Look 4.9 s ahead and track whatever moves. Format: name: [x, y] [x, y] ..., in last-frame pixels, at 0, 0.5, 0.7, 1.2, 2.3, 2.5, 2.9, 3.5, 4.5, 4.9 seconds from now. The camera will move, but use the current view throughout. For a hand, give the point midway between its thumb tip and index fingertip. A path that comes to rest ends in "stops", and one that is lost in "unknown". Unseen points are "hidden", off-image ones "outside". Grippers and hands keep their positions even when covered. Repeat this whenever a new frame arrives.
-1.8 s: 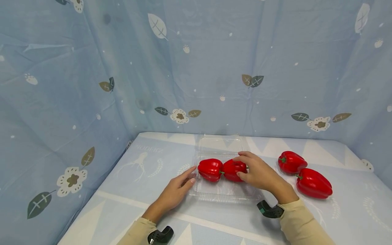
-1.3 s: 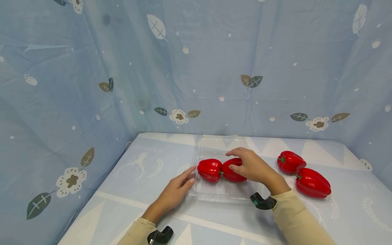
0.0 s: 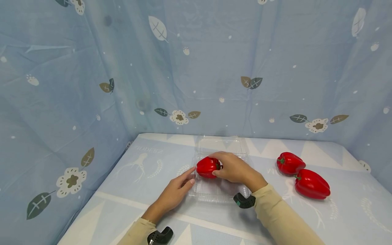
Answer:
red bell pepper: [312, 184] [312, 184] [312, 184] [312, 184] [312, 184] [312, 184] [312, 184] [312, 184] [290, 174] [283, 172]
right hand: [209, 166] [211, 167] [211, 167] [215, 165] [270, 163] [281, 167] [298, 171] [301, 181] [293, 166] [287, 166]

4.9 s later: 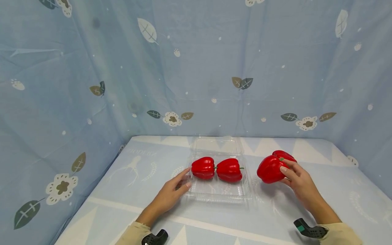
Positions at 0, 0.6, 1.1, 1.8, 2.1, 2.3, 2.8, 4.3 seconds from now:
red bell pepper: [273, 169] [267, 170] [263, 170] [257, 169] [254, 169] [252, 168] [249, 171] [232, 180]
right hand: [279, 164] [274, 163] [270, 164] [265, 161] [261, 162] [259, 162] [256, 164] [235, 173]

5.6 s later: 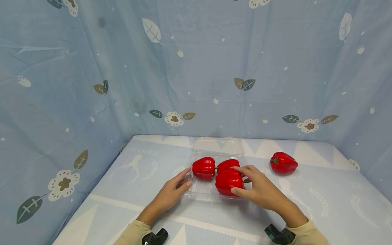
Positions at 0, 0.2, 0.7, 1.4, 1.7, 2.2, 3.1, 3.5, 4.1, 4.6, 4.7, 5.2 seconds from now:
right hand: [230, 180] [229, 181] [231, 182] [232, 183] [232, 184] [232, 186] [246, 171] [265, 162] [293, 160] stops

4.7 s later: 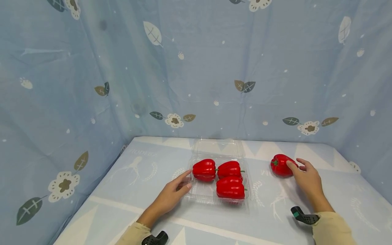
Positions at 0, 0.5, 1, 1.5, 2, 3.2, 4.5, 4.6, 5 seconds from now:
red bell pepper: [284, 165] [283, 165] [282, 165] [281, 165] [278, 164] [263, 159] [258, 159] [258, 159] [252, 159]
right hand: [294, 161] [292, 162] [288, 162] [287, 160] [283, 156] [270, 153] [262, 151] [262, 150] [255, 152]

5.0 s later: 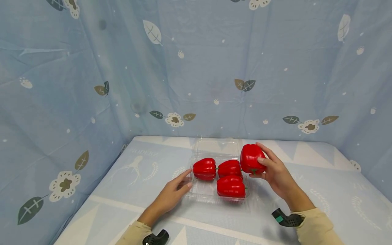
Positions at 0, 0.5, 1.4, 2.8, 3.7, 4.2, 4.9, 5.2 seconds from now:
red bell pepper: [253, 159] [243, 154] [225, 159] [210, 172] [206, 180] [205, 184] stops
right hand: [256, 151] [245, 150] [228, 155] [211, 172] [204, 181] stops

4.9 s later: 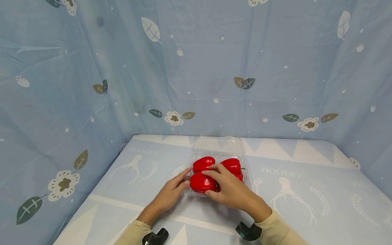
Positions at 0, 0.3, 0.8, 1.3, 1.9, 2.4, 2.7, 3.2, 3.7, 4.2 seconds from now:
right hand: [202, 184] [203, 183] [203, 184] [205, 184] [206, 183] [210, 178] [222, 167] [239, 156] [247, 150] [247, 148]

